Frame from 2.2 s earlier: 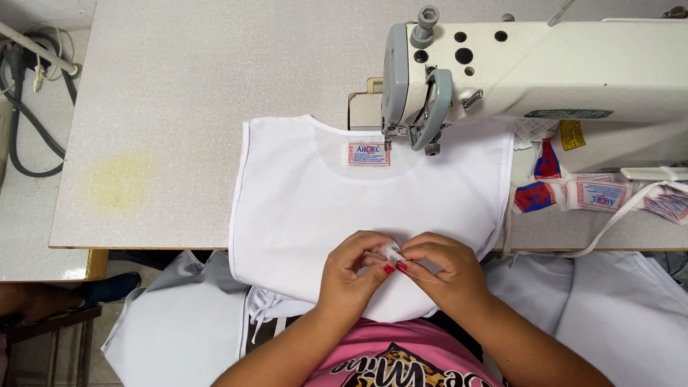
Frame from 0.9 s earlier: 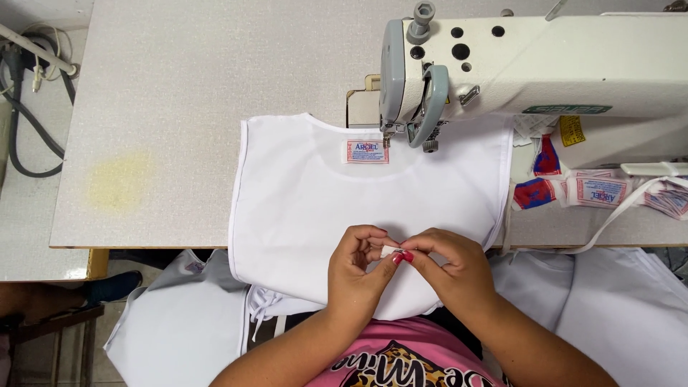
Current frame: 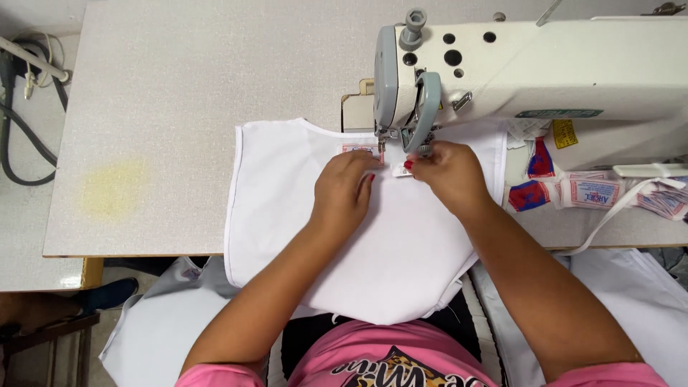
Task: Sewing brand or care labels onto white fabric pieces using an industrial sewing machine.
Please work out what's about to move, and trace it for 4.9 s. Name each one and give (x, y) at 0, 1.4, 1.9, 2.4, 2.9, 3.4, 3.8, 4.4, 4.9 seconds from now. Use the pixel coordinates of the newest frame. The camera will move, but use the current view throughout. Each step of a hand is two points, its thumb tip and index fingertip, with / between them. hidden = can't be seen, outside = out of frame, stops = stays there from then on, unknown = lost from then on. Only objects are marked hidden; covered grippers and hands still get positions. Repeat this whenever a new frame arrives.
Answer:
small white care label: (402, 170) (389, 157) (389, 177) (391, 181) (389, 158) (387, 157) (386, 157) (388, 155) (392, 152)
left hand: (374, 173)/(381, 165) (383, 183)/(377, 156) (387, 185)/(378, 171) (383, 181)/(382, 183) (374, 163)/(377, 155) (375, 167)/(378, 155) (375, 167)/(378, 154) (377, 167)/(381, 162) (373, 179)/(380, 162)
right hand: (411, 163)/(416, 167) (393, 154)/(393, 156) (395, 183)/(391, 169) (397, 183)/(393, 176) (388, 159)/(401, 155) (385, 151)/(389, 144) (384, 153)/(387, 148) (390, 152)/(412, 149) (614, 183)/(646, 158)

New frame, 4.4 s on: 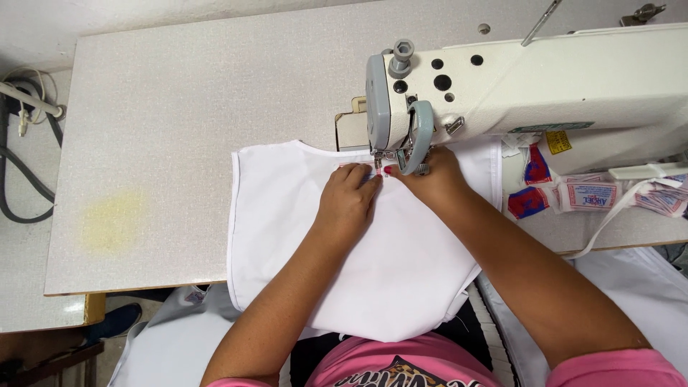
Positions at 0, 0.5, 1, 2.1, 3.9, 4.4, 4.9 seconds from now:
white fabric garment: (359, 235) (362, 236) (361, 236) (359, 228) (359, 236) (362, 232) (414, 234)
small white care label: (386, 173) (390, 170) (390, 170) (385, 161) (387, 171) (390, 166) (439, 182)
red and blue brand label: (360, 171) (360, 171) (360, 171) (356, 158) (357, 167) (361, 160) (404, 179)
left hand: (376, 186)/(379, 180) (373, 198)/(379, 180) (373, 198)/(378, 181) (372, 188)/(372, 169) (369, 200)/(379, 173) (373, 197)/(384, 170) (419, 216)/(428, 186)
right hand: (388, 170)/(409, 165) (613, 189)/(642, 164) (602, 190)/(643, 163) (602, 190)/(639, 163) unknown

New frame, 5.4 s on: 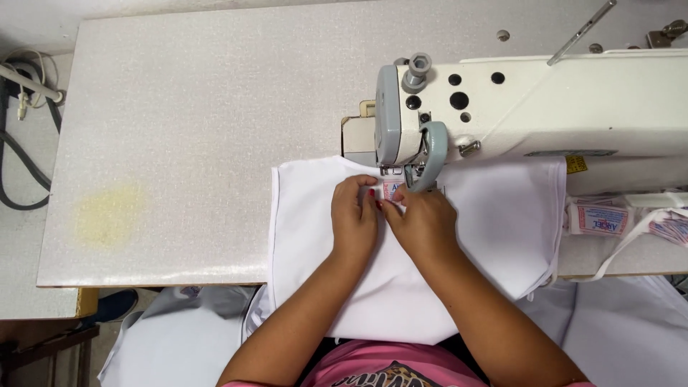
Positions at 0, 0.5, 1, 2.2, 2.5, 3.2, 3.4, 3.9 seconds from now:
left hand: (368, 191)/(374, 183) (378, 185)/(385, 184) (381, 185)/(386, 188) (382, 185)/(382, 187) (377, 191)/(382, 189) (380, 204)/(385, 180) stops
right hand: (388, 205)/(398, 199) (389, 202)/(394, 200) (388, 201)/(396, 196) (391, 205)/(391, 200) (392, 214)/(386, 206) (403, 214)/(386, 190) stops

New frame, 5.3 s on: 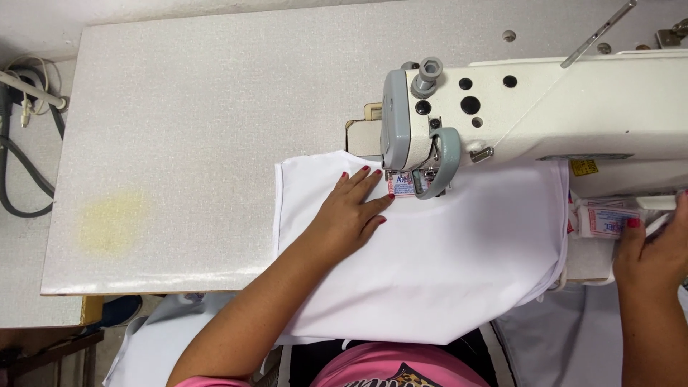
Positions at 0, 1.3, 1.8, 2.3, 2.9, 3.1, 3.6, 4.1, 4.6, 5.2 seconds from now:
white fabric garment: (415, 248) (410, 251) (410, 259) (393, 290) (389, 289) (389, 289) (389, 289) (383, 288) (378, 292) (374, 300)
small white care label: hidden hidden (434, 203) (411, 258) (411, 251) (411, 251) (411, 251) (411, 251) hidden hidden
red and blue brand label: (406, 184) (404, 183) (405, 201) (377, 257) (380, 248) (380, 248) (380, 248) (380, 248) (380, 248) (363, 256)
blue thread snips: hidden hidden hidden (511, 191) (551, 221) (453, 306) (428, 250) (413, 242) (372, 247) outside
left hand: (381, 217)/(391, 199) (392, 230)/(391, 187) (392, 252)/(392, 205) (367, 305)/(366, 260) (399, 227)/(415, 217) (387, 217)/(385, 225) (389, 224)/(391, 225) (394, 214)/(391, 218) (382, 204)/(382, 206) (364, 197)/(370, 199)

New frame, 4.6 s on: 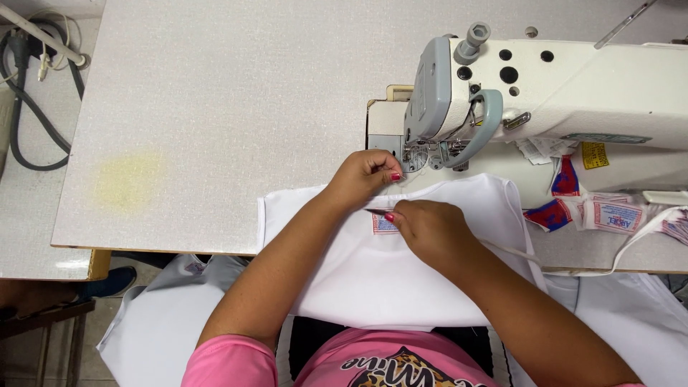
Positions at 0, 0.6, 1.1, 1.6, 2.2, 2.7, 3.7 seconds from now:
white fabric garment: (392, 260) (387, 269) (390, 276) (391, 273) (388, 279) (388, 279) outside
red and blue brand label: (388, 223) (378, 228) (383, 230) (387, 232) (383, 234) (383, 234) (152, 256)
blue thread snips: (391, 216) (480, 356) (471, 360) (427, 231) (419, 222) (460, 198) hidden
left hand: (403, 176)/(403, 178) (385, 170)/(392, 171) (396, 227)/(395, 230) (401, 206)/(399, 214) (388, 180)/(391, 190) (360, 180)/(367, 150) outside
right hand: (395, 212)/(401, 223) (469, 332)/(465, 346) (476, 370)/(479, 355) (442, 227)/(443, 249) (427, 219)/(427, 248) (453, 210)/(472, 177) outside/(467, 311)

